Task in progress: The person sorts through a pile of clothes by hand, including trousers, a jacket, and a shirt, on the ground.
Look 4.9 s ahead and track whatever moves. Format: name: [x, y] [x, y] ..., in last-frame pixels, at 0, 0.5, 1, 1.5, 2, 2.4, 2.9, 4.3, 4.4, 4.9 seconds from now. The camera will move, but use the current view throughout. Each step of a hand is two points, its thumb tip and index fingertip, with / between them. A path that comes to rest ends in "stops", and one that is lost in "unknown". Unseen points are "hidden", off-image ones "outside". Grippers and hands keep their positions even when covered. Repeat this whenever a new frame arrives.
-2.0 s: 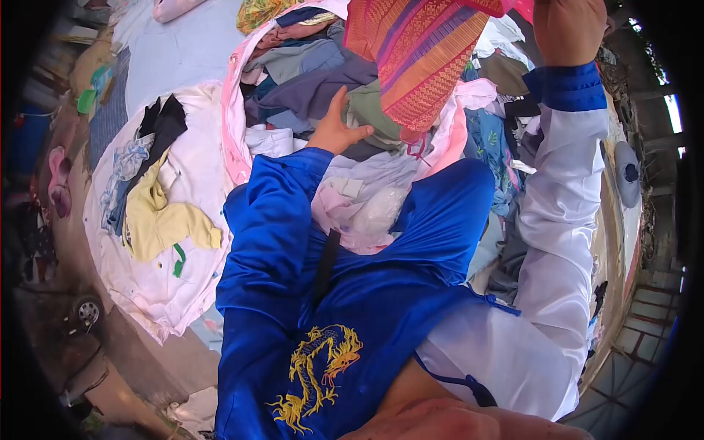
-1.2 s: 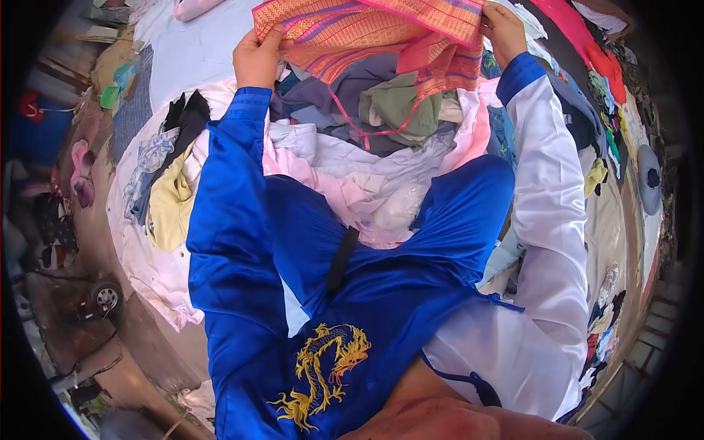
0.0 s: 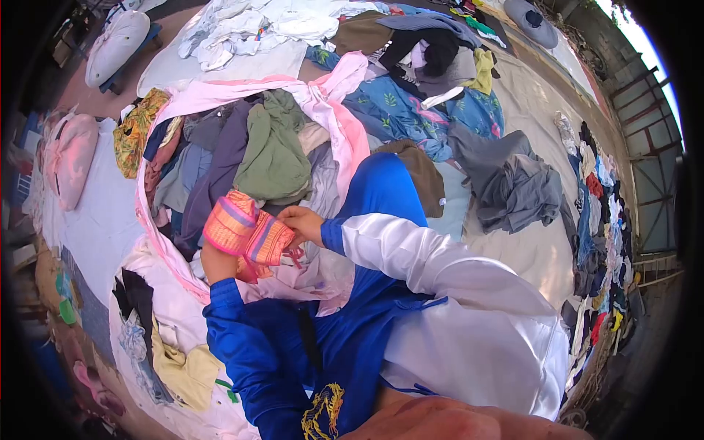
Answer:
pink and orange patterned garment: [249, 233] [328, 238] hidden hidden hidden hidden hidden hidden hidden hidden
small off-white cloth: [311, 264] [299, 263] [291, 261] [285, 261] [231, 240] [291, 259] [306, 288] stops
white puffer jacket: [317, 198] [317, 198] [317, 198] [317, 198] [317, 198] [317, 198] [274, 243] [237, 232] [233, 237] [252, 228]
left hand: [237, 238]/[223, 225] [218, 234]/[219, 210] [184, 225]/[186, 220] [157, 263]/[159, 259] [192, 249]/[185, 239] [262, 267]/[259, 249] [201, 259]/[189, 255] [120, 273]/[121, 276] [120, 273]/[121, 276] [185, 274]/[186, 285]
right hand: [279, 223]/[275, 223] [320, 171]/[315, 163] [283, 151]/[284, 148] [286, 261]/[286, 254] [212, 184]/[209, 177] [289, 260]/[284, 253] [296, 243]/[291, 237] [206, 67]/[205, 41] [206, 67]/[205, 41] [276, 211]/[279, 201]

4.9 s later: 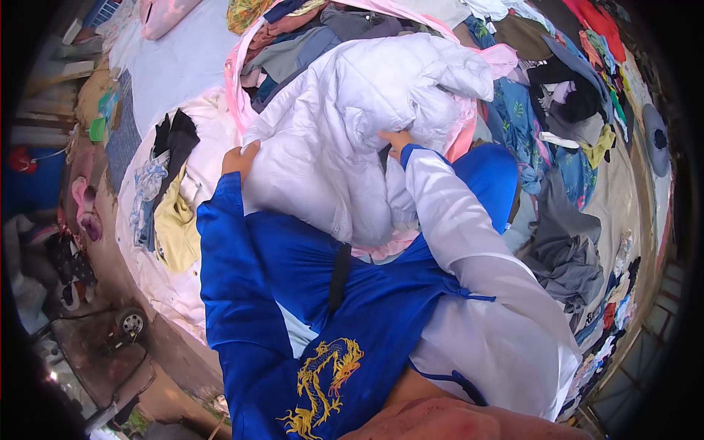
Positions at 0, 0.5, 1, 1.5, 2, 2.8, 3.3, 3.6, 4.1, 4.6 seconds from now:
white puffer jacket: [347, 137] [348, 132] [402, 238] [366, 115] outside [363, 108] [367, 110] [365, 113] [367, 109] [373, 109]
left hand: [255, 142]/[246, 153] [127, 217]/[143, 185] [160, 329]/[164, 284] [166, 111]/[186, 112] unknown
right hand: [377, 136]/[383, 129] [588, 67]/[572, 30] [581, 242]/[586, 173] outside/[483, 9] unknown

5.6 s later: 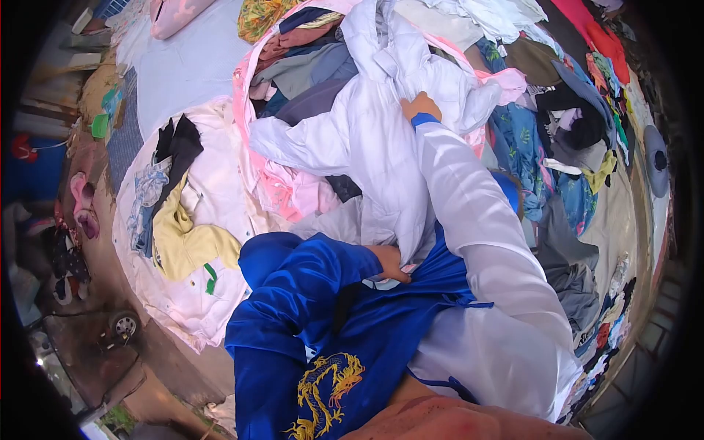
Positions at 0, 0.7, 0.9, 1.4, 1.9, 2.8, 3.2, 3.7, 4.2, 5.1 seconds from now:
white puffer jacket: [385, 143] [387, 154] [350, 161] [337, 172] [327, 203] [313, 233] [348, 194] [316, 198] [324, 191] [328, 187]
left hand: [408, 281]/[393, 265] [384, 143]/[382, 121] [382, 156]/[381, 155] [394, 156]/[390, 141] [384, 194]/[383, 178] [361, 203]/[358, 188] [373, 177]/[371, 163] [290, 162]/[288, 153] [279, 180]/[276, 172] [278, 192]/[274, 184]
right hand: [405, 101]/[421, 101] [414, 112]/[400, 113] [418, 113]/[403, 115] [354, 183]/[357, 172] [347, 286]/[332, 253] [348, 373]/[328, 361] unknown

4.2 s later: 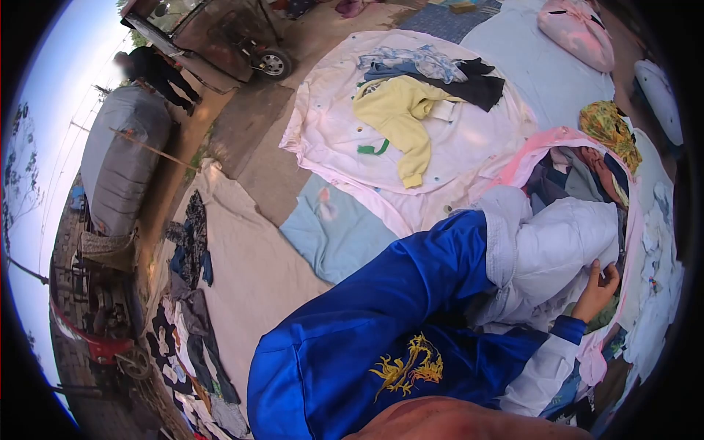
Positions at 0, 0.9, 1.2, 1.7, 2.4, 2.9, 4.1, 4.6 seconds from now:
left hand: [542, 218]/[542, 211] [532, 219]/[531, 212] [531, 220]/[531, 212] [530, 220]/[531, 211] [534, 224]/[535, 216] [542, 248]/[548, 238] [312, 150]/[294, 136] [320, 159]/[307, 147]
right hand: [598, 263]/[607, 264] [595, 264]/[602, 263] [594, 263]/[603, 261] [596, 267]/[603, 259] [594, 272]/[598, 261] [616, 273]/[618, 268] [624, 279]/[620, 273] [621, 272]/[620, 267]

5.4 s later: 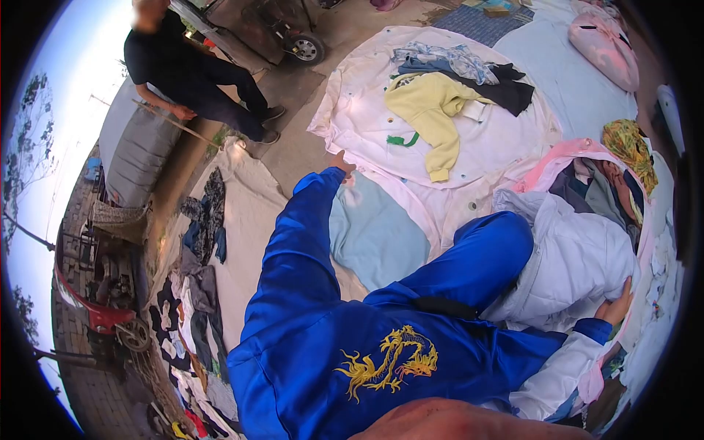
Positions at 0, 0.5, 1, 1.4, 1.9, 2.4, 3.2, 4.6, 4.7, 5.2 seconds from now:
white puffer jacket: [569, 258] [571, 263] [572, 272] [572, 273] [576, 275] [579, 299] [575, 293] [461, 57] [451, 76] [451, 76]
left hand: [354, 167]/[342, 150] [401, 210]/[399, 198] [571, 239]/[574, 214] [584, 274]/[585, 228] [578, 256]/[584, 211] [584, 279]/[558, 261] [590, 319]/[601, 298] [448, 65]/[442, 63] [554, 165]/[553, 158] [568, 288]/[575, 275]
right hand: [630, 279]/[631, 276] [630, 280]/[634, 275] [636, 288]/[632, 282] [637, 297]/[631, 291] [640, 306]/[635, 299] [640, 340]/[638, 328] [614, 297]/[607, 291] [610, 318]/[608, 318] [585, 307]/[590, 305] [579, 286]/[587, 279]

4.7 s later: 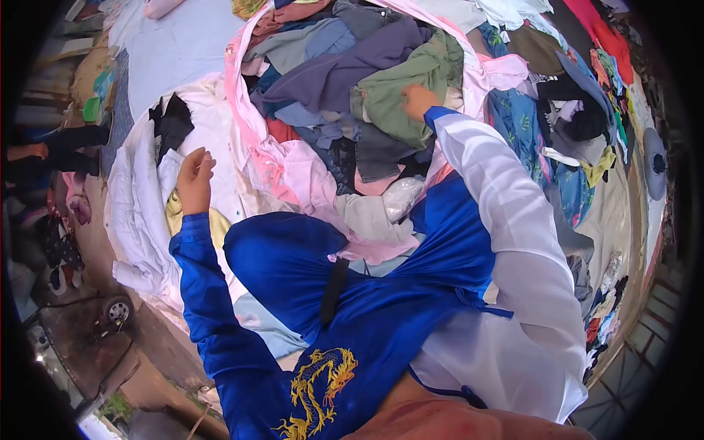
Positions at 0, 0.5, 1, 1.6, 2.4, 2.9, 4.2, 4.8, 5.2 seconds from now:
green fleece-lined jacket: [407, 90] [419, 80] [429, 72] [326, 107] [351, 86] [342, 3] [370, 77] [388, 90] [387, 89]
left hand: [205, 159]/[202, 152] [355, 164]/[343, 145] [365, 142]/[347, 114] [234, 118]/[284, 86] [321, 79]/[324, 81] [162, 1]/[166, 1] [379, 184]/[385, 166] [356, 173]/[348, 158] [373, 150]/[364, 143]
right hand: [404, 104]/[405, 94] [374, 110]/[370, 94] [516, 2]/outside unknown

